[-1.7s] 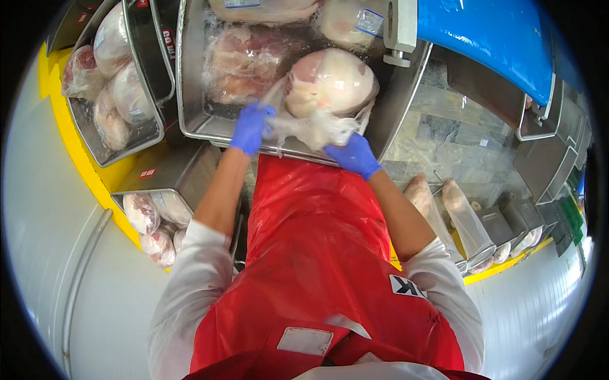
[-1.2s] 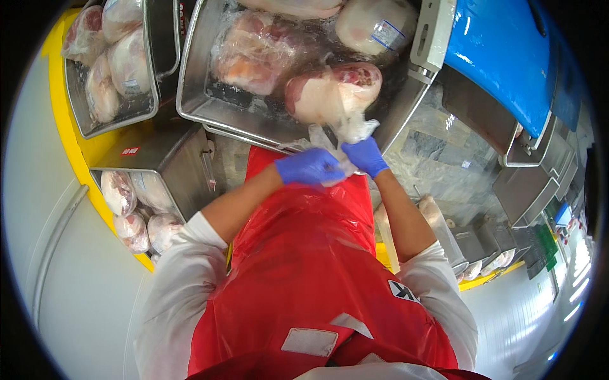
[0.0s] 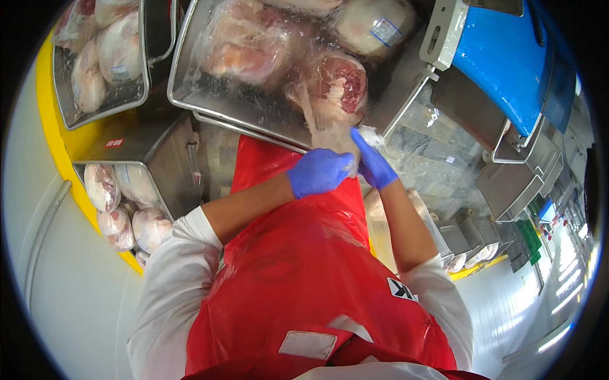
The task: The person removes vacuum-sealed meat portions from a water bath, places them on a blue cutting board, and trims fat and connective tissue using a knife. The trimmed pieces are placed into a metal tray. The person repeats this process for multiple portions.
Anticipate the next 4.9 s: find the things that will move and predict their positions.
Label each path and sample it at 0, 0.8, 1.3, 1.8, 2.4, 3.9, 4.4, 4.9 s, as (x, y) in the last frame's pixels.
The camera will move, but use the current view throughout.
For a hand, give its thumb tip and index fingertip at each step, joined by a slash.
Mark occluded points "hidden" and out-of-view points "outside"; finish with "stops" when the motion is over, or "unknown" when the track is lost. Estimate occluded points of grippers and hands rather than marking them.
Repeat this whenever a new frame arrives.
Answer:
clear plastic wrap: (335, 138) (330, 144) (320, 130) (316, 122) (306, 122) (336, 169) (297, 126) (278, 163)
left hand: (346, 171)/(345, 168) (291, 88)/(283, 91) (286, 144)/(290, 152) (318, 89)/(295, 55) (237, 102)/(234, 101) (322, 177)/(325, 169) (293, 167)/(288, 136) (281, 201)/(283, 172)
right hand: (347, 138)/(338, 141) (333, 156)/(337, 146) (346, 149)/(355, 135) (326, 154)/(328, 148) (330, 153)/(336, 147) (337, 203)/(341, 185) (303, 157)/(295, 145) (303, 117)/(306, 115)

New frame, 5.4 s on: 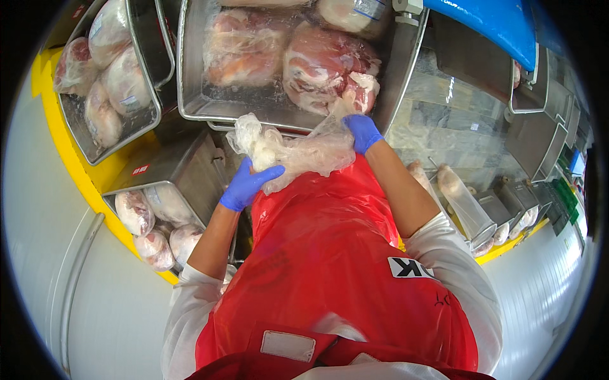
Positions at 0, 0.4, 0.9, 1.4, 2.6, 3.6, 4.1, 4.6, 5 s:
large raw pork leg: (330, 68) (329, 65) (342, 72) (342, 72) (342, 72) (342, 72) (383, 95) (382, 99) (386, 95)
clear plastic wrap: (293, 152) (308, 125) (286, 125) (382, 145) hidden hidden hidden hidden hidden
left hand: (281, 169)/(279, 148) (318, 131)/(316, 128) (285, 127)/(285, 114) (365, 149)/(374, 146) (259, 161)/(250, 149) (340, 108)/(338, 107) (339, 111)/(337, 109) (330, 110)/(335, 107) (344, 87)/(354, 87)
right hand: (339, 124)/(337, 125) (324, 150)/(325, 145) (322, 139)/(334, 120) (355, 201)/(415, 145) (449, 228)/(445, 223) (421, 80)/(425, 75) (421, 70)/(410, 78) (418, 70)/(406, 77) (417, 65)/(404, 68)

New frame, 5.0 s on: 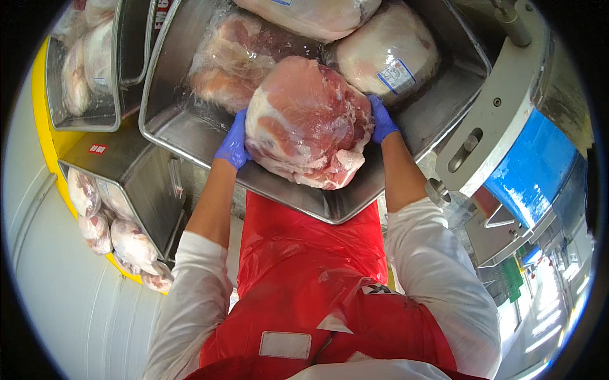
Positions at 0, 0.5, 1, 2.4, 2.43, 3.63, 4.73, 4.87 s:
large raw pork leg: (308, 122) (302, 172) (317, 174) (522, 131) (522, 131) hidden hidden hidden
smaller raw pork portion: (233, 63) (233, 63) (233, 63) (233, 63) (233, 63) (233, 63) (233, 63) (142, 57)
clear plastic wrap: (231, 59) (231, 59) (231, 59) (231, 59) (231, 59) (231, 59) (151, 58) (158, 52)
white paper label: hidden (256, 249) (256, 249) (256, 249) (256, 249) (256, 249) (151, 35) (182, 41)
left hand: (250, 106)/(269, 107) (194, 154)/(219, 138) (241, 138)/(266, 135) (186, 220)/(184, 218) (186, 220)/(185, 218) (189, 79)/(189, 66) (218, 30)/(212, 24) (226, 51)/(221, 46)
right hand: (367, 96)/(350, 96) (395, 133)/(369, 130) (399, 176)/(380, 167) (431, 132)/(449, 128) (432, 133)/(449, 128) (337, 90)/(360, 95) (334, 97)/(352, 101) (333, 98)/(351, 103)

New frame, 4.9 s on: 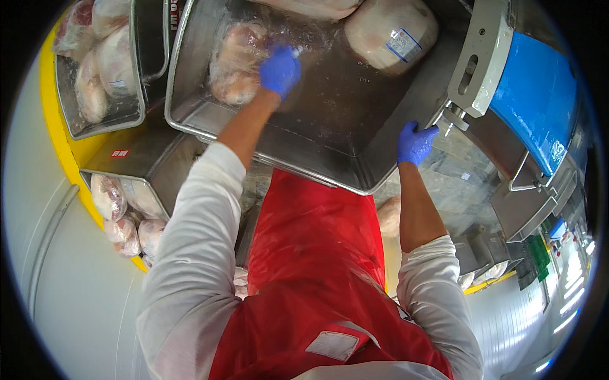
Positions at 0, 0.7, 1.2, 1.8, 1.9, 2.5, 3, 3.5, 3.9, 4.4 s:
smaller raw pork portion: (245, 63) (249, 67) (264, 83) (257, 89) (268, 101) (297, 102) (318, 113) (328, 113) (312, 96) (310, 86)
clear plastic wrap: (251, 59) (260, 74) (315, 134) (328, 132) (320, 143) (280, 171) (345, 144) (248, 119) (224, 162) (280, 150)
white paper label: (297, 51) (288, 104) (356, 185) hidden hidden hidden hidden hidden hidden hidden
left hand: (298, 62)/(290, 56) (292, 104)/(289, 99) (351, 197)/(350, 192) (344, 147)/(335, 126) (352, 150)/(347, 149) (258, 200)/(273, 189) (302, 180)/(303, 174) (265, 95)/(248, 72) (213, 165)/(204, 147) (289, 154)/(288, 151)
right hand: (415, 123)/(429, 127) (412, 119)/(429, 122) (311, 106)/(320, 108) (351, 163)/(350, 170) (345, 191)/(344, 196) (301, 161)/(309, 127) (423, 92)/(417, 92) (224, 188)/(204, 171) (309, 113)/(328, 98) (234, 65)/(231, 56)

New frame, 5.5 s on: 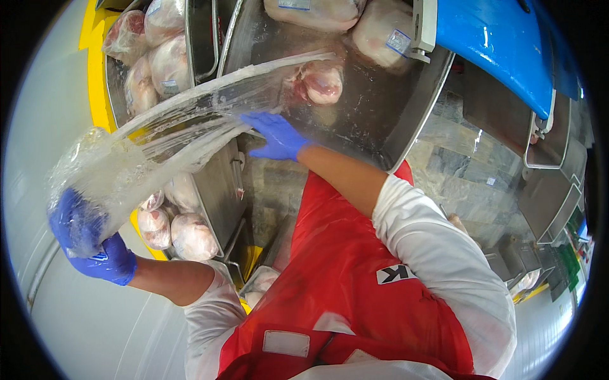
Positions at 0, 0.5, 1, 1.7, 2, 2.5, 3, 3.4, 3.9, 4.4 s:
smaller raw pork portion: (316, 84) (309, 73) (308, 93) (317, 73) (331, 81) (331, 92) (340, 98) (357, 100) (339, 97) (332, 88)
clear plastic wrap: (138, 152) (215, 117) (205, 190) (301, 106) (280, 106) (264, 190) (315, 133) (318, 139) (316, 144) (323, 159)
left hand: (91, 207)/(78, 196) (207, 140)/(200, 123) (184, 209)/(147, 195) (310, 116)/(298, 95) (275, 119)/(262, 104) (233, 204)/(231, 191) (323, 140)/(323, 123) (321, 146)/(320, 135) (320, 164)/(316, 155) (323, 185)/(319, 177)
right hand: (251, 146)/(246, 119) (188, 182)/(193, 174) (305, 104)/(305, 113) (296, 119)/(294, 122) (309, 128)/(302, 121) (303, 136)/(303, 129) (309, 162)/(311, 160) (330, 148)/(330, 128) (385, 75)/(390, 72) (353, 128)/(354, 128)

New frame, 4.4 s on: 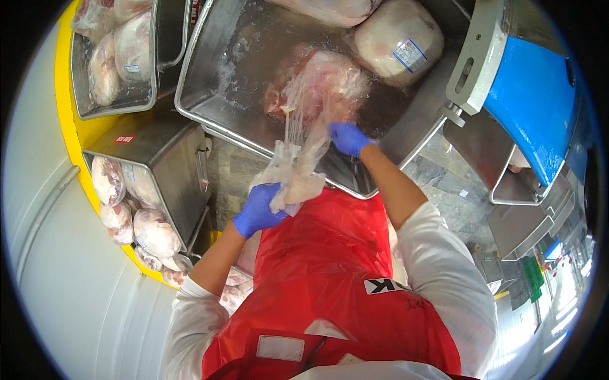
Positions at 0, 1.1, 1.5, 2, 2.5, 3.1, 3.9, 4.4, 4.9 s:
smaller raw pork portion: (319, 87) (333, 93) (344, 99) (357, 107) (351, 109) (346, 107) (346, 105) (356, 115) (338, 111)
clear plastic wrap: (297, 171) (324, 172) (315, 163) (338, 167) (328, 170) (340, 175) (350, 168) (347, 180) (347, 174)
left hand: (294, 208)/(291, 198) (325, 201)/(324, 187) (308, 175)/(303, 170) (344, 134)/(355, 137) (353, 145)/(357, 150) (345, 153)/(352, 153) (357, 174)/(353, 164) (355, 141)/(363, 148) (332, 135)/(341, 134)
right hand: (334, 135)/(335, 134) (323, 123)/(315, 130) (342, 132)/(336, 131) (348, 155)/(345, 158) (344, 171)/(347, 166) (350, 181)/(353, 179) (360, 132)/(355, 138) (354, 144)/(356, 147) (341, 157)/(340, 158)

